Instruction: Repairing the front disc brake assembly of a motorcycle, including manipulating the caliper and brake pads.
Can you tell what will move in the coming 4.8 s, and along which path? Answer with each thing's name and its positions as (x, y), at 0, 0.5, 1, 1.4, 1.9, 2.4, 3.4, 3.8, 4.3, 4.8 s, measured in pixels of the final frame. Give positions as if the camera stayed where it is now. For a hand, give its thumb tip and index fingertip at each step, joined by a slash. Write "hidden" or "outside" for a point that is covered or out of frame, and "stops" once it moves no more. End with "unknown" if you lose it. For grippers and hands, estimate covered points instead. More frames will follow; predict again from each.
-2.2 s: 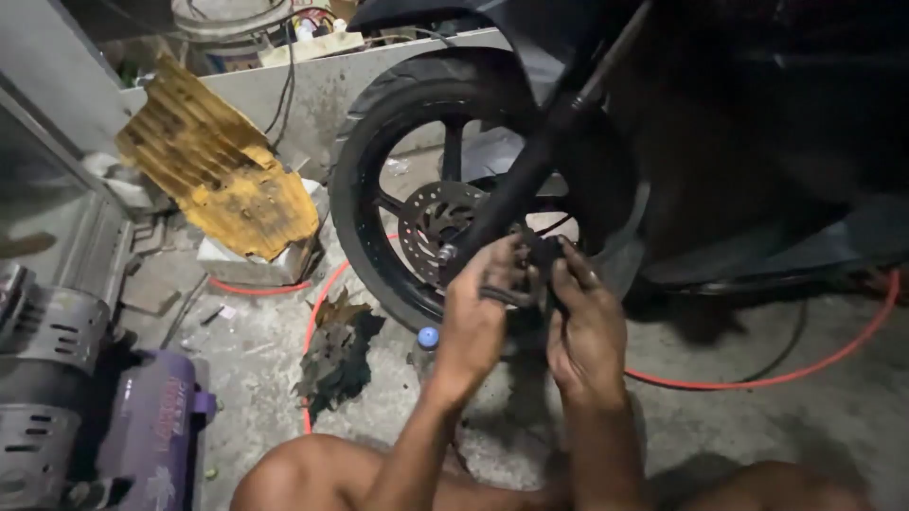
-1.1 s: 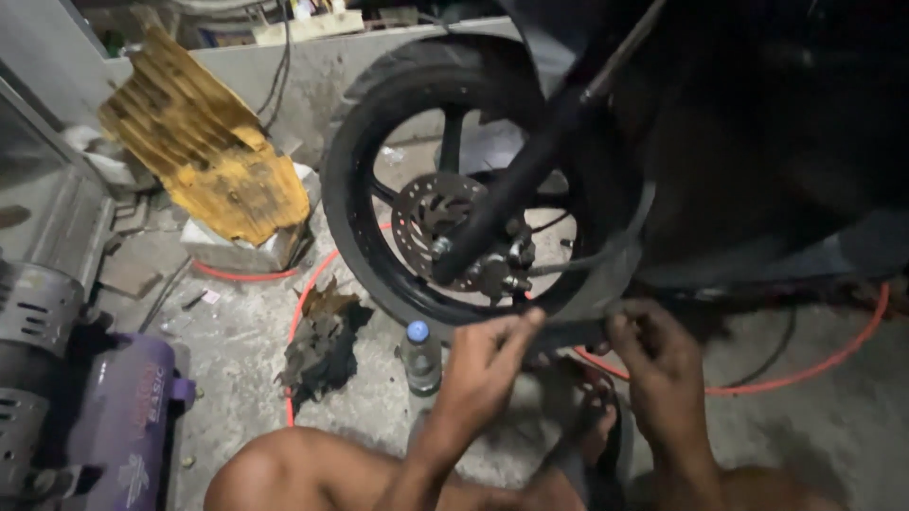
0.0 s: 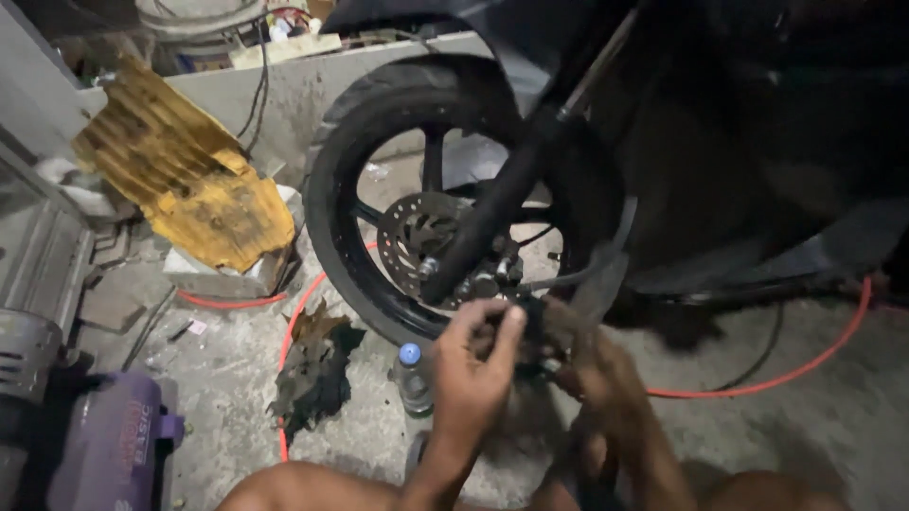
black cloth rag: (531, 329) (542, 339) (543, 351) (576, 356) (639, 254) (586, 125) (661, 70) (619, 142) (560, 254) (606, 143)
left hand: (516, 320)/(515, 312) (541, 360)/(547, 349) (531, 335)/(519, 365) (558, 349)/(568, 362) (479, 305)/(484, 289) (399, 331)/(411, 319) (432, 333)/(442, 328) (449, 339)/(458, 339) (536, 282)/(535, 255) (482, 287)/(472, 261)
right hand: (579, 335)/(554, 310) (633, 329)/(541, 361) (676, 349)/(550, 343) (583, 364)/(579, 334) (622, 232)/(658, 203) (574, 120)/(586, 125) (636, 122)/(641, 141) (584, 135)/(620, 133) (556, 273)/(569, 247) (593, 151)/(570, 198)

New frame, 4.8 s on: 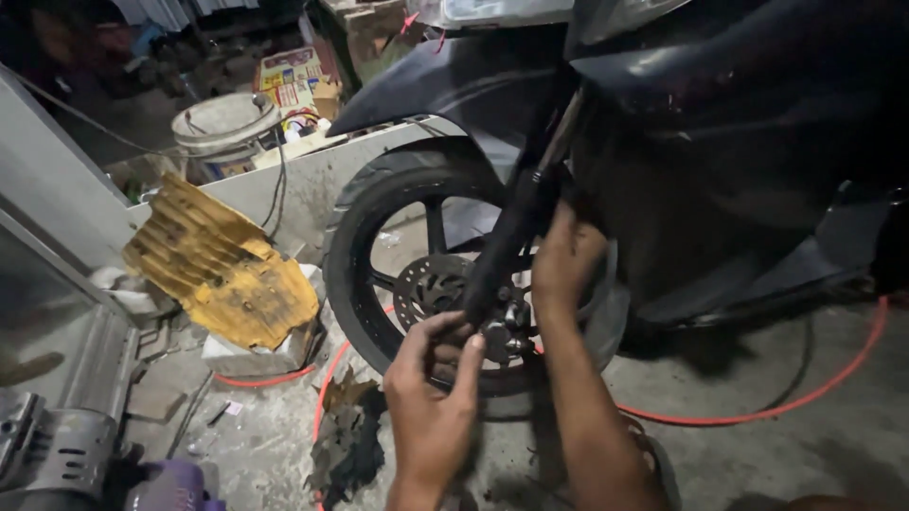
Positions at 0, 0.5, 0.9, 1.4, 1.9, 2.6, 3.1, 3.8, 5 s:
black cloth rag: (575, 199) (560, 197) (567, 202) (524, 327) (554, 334) (537, 352) (559, 367) (559, 356) (558, 123)
left hand: (478, 344)/(465, 321) (474, 344)/(467, 325) (463, 355)/(455, 337) (503, 345)/(496, 315) (486, 320)/(498, 357) (499, 349)/(511, 376) (539, 367)/(512, 339) (537, 364)/(529, 336) (560, 147)/(550, 114)
right hand: (565, 208)/(552, 251) (542, 184)/(559, 177) (549, 194)/(560, 198) (553, 310)/(523, 293) (619, 301)/(593, 318) (578, 361)/(577, 346) (593, 331)/(582, 349) (580, 335)/(564, 310) (622, 358)/(608, 346)

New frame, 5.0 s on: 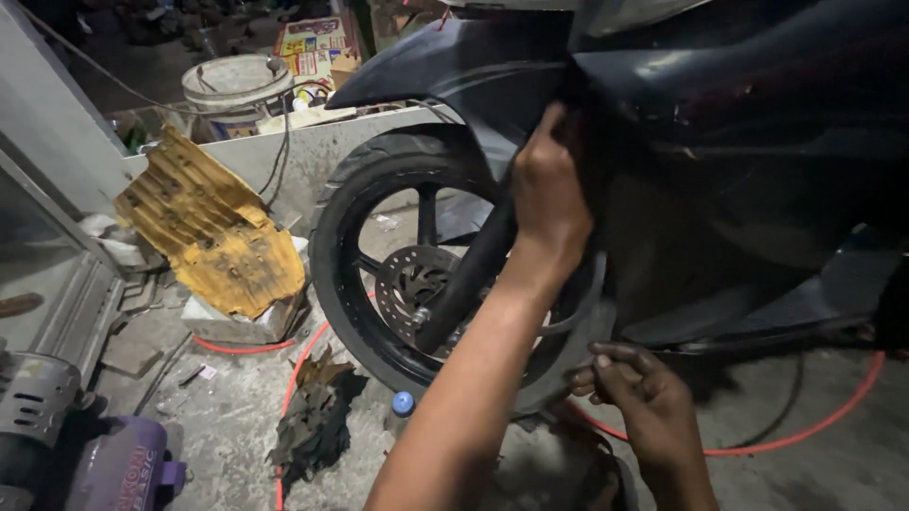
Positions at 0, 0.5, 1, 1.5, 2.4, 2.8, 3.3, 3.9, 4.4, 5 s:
black cloth rag: (571, 116) hidden hidden hidden (502, 311) (561, 310) (532, 236) (512, 360) (531, 356) (574, 337)
left hand: (570, 142)/(565, 106) (590, 137)/(575, 89) (574, 168)/(576, 111) (597, 97)/(601, 82) (510, 316)/(487, 253) (503, 295)/(487, 251) (485, 311)/(499, 296) (493, 350)/(498, 352) (489, 343)/(493, 327) (545, 365)/(536, 311)
right hand: (604, 365)/(593, 351) (606, 369)/(589, 354) (616, 374)/(601, 362) (610, 381)/(593, 365) (527, 342)/(528, 314) (549, 290)/(556, 283) (549, 249)/(537, 219) (531, 376)/(529, 346) (571, 328)/(564, 307) (595, 324)/(575, 290)

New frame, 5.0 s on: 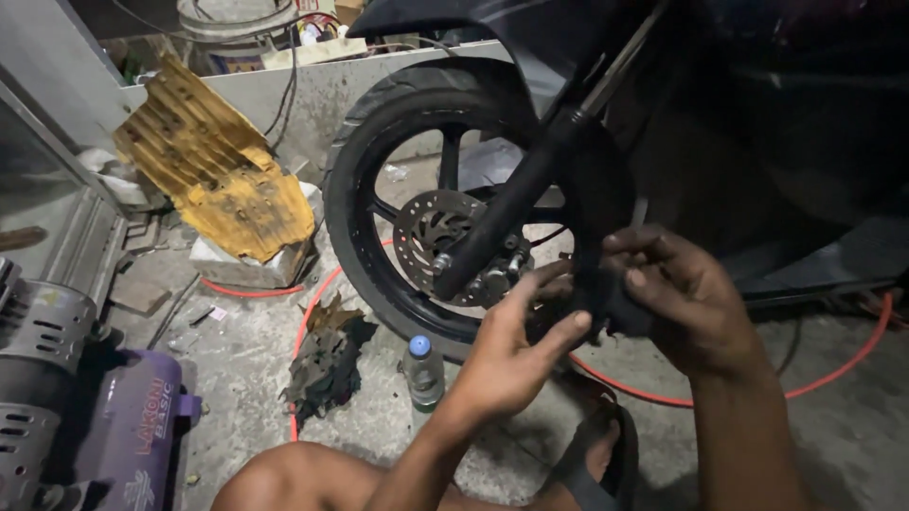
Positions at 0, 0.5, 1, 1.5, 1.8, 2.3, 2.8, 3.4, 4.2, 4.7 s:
black cloth rag: (608, 295) (603, 297) (550, 315) (559, 270) (471, 186) (507, 141) (558, 68) (575, 74) (589, 133) (592, 119)
left hand: (580, 323)/(569, 267) (556, 312)/(548, 262) (520, 291)/(554, 257) (573, 291)/(549, 253) (460, 159)/(457, 150) (507, 130)/(510, 126) (577, 86)/(584, 67) (570, 122)/(584, 59) (572, 151)/(563, 151) (578, 141)/(565, 144)
right hand: (633, 283)/(612, 246) (650, 283)/(637, 255) (585, 309)/(578, 300) (577, 253)/(578, 245) (578, 238)/(587, 212) (611, 271)/(602, 261) (610, 288)/(601, 274) (612, 292)/(600, 284) (591, 329)/(583, 328) (613, 335)/(603, 332)

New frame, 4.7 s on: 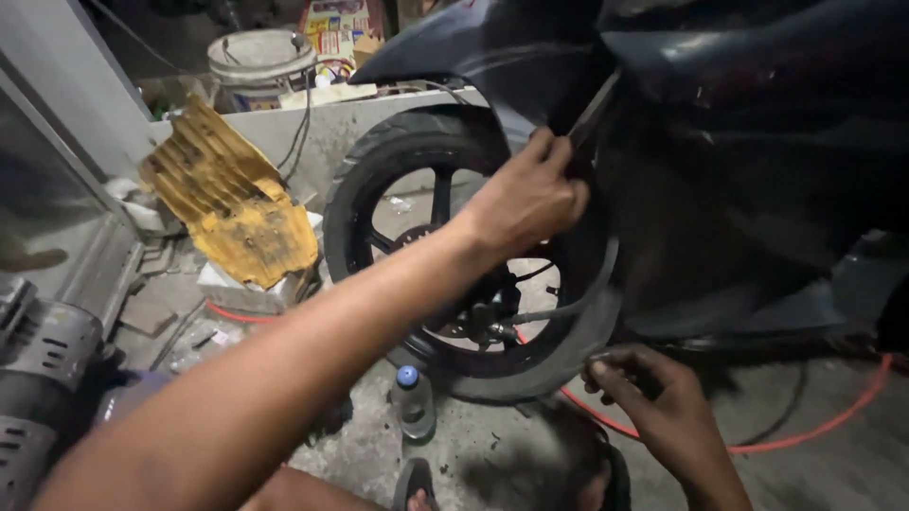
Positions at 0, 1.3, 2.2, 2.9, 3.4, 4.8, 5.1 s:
black cloth rag: (577, 168) (547, 180) (511, 286) (544, 288) (538, 291) (618, 135) (642, 103)
left hand: (565, 187)/(552, 189) (455, 315)/(427, 272) (451, 251)/(464, 254) (486, 276)/(465, 250) (533, 281)/(532, 269) (444, 269)/(419, 208) (424, 321)/(405, 263)
right hand: (601, 374)/(592, 371) (532, 178)/(533, 164) (530, 263)/(519, 254) (580, 278)/(590, 269) (560, 271)/(570, 238) (600, 110)/(586, 110) (619, 85)/(590, 93)

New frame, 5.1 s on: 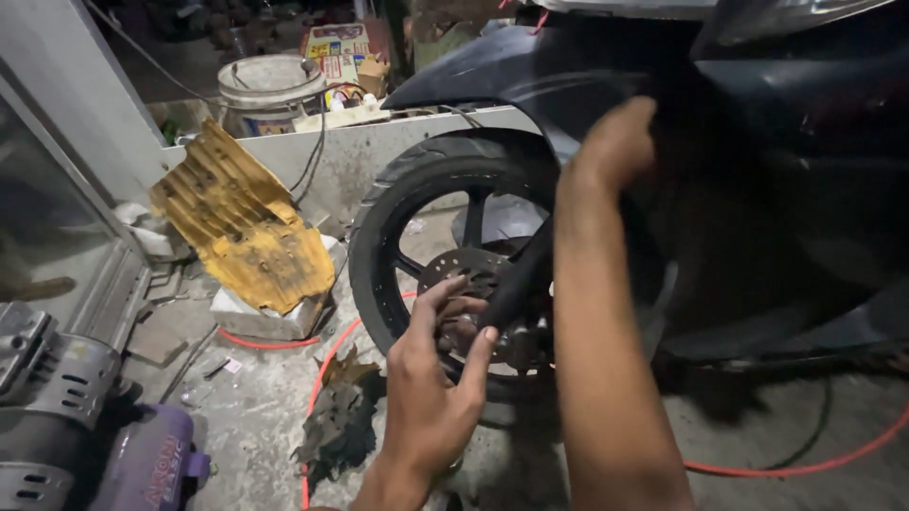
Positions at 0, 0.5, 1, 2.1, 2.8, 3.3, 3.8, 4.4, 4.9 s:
black cloth rag: (668, 121) (649, 116) (661, 108) (618, 156) (633, 132) (606, 158) (581, 257) (550, 375) (631, 204)
left hand: (485, 339)/(465, 282) (490, 375)/(468, 312) (486, 384)/(480, 337) (460, 384)/(455, 341) (499, 393)/(500, 358) (529, 384)/(528, 352) (528, 396)/(525, 378) (548, 373)/(547, 366) (562, 241)/(546, 223)
right hand: (646, 103)/(615, 111) (619, 132)/(609, 146) (650, 103)/(635, 111) (583, 204)/(604, 152) (628, 185)/(635, 168) (597, 205)/(590, 159) unknown

